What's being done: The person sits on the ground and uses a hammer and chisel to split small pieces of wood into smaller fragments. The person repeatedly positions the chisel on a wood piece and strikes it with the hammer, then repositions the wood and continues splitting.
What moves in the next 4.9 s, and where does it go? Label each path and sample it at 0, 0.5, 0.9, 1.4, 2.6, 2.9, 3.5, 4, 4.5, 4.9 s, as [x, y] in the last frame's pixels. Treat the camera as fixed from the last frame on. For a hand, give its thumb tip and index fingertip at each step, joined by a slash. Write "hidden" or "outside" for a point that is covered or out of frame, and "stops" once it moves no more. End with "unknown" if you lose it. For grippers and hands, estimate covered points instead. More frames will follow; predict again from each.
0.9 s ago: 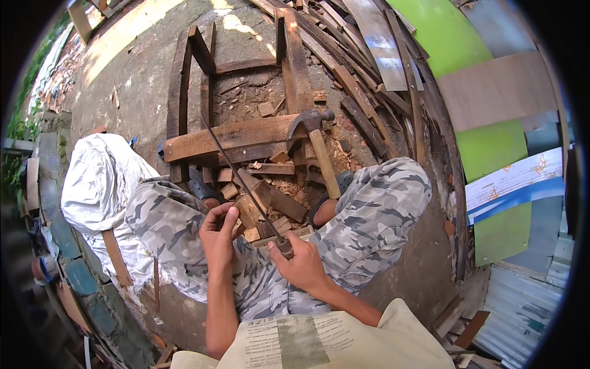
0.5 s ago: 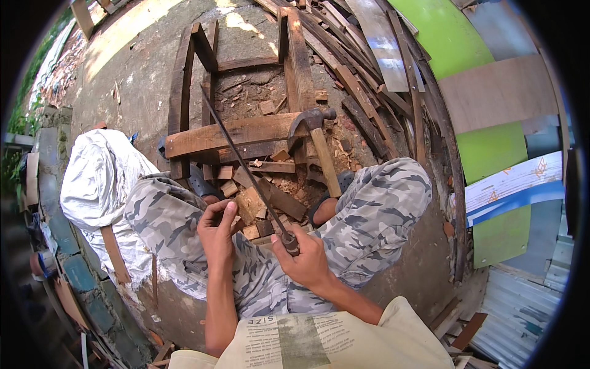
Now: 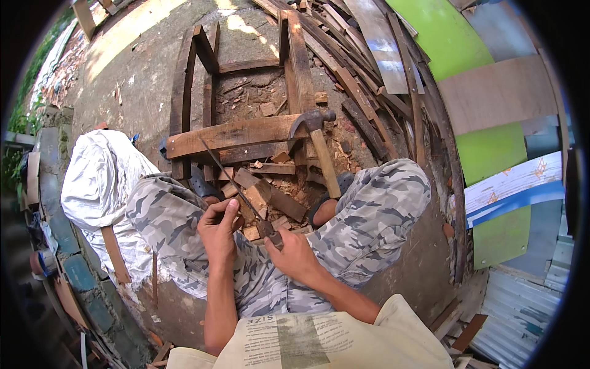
hand saw with dark handle: [242, 196] [236, 190] [234, 184] [242, 177] [242, 200] [240, 178] [238, 190] [239, 183] [244, 200] [247, 200]

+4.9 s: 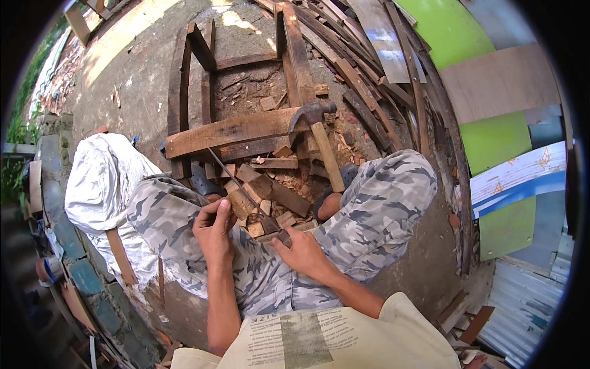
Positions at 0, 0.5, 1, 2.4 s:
hand saw with dark handle: [249, 197] [247, 198] [264, 169] [267, 170]
right hand: [272, 240]/[285, 242] [272, 239]/[281, 242] [276, 215]/[287, 214] [288, 231]/[298, 225]

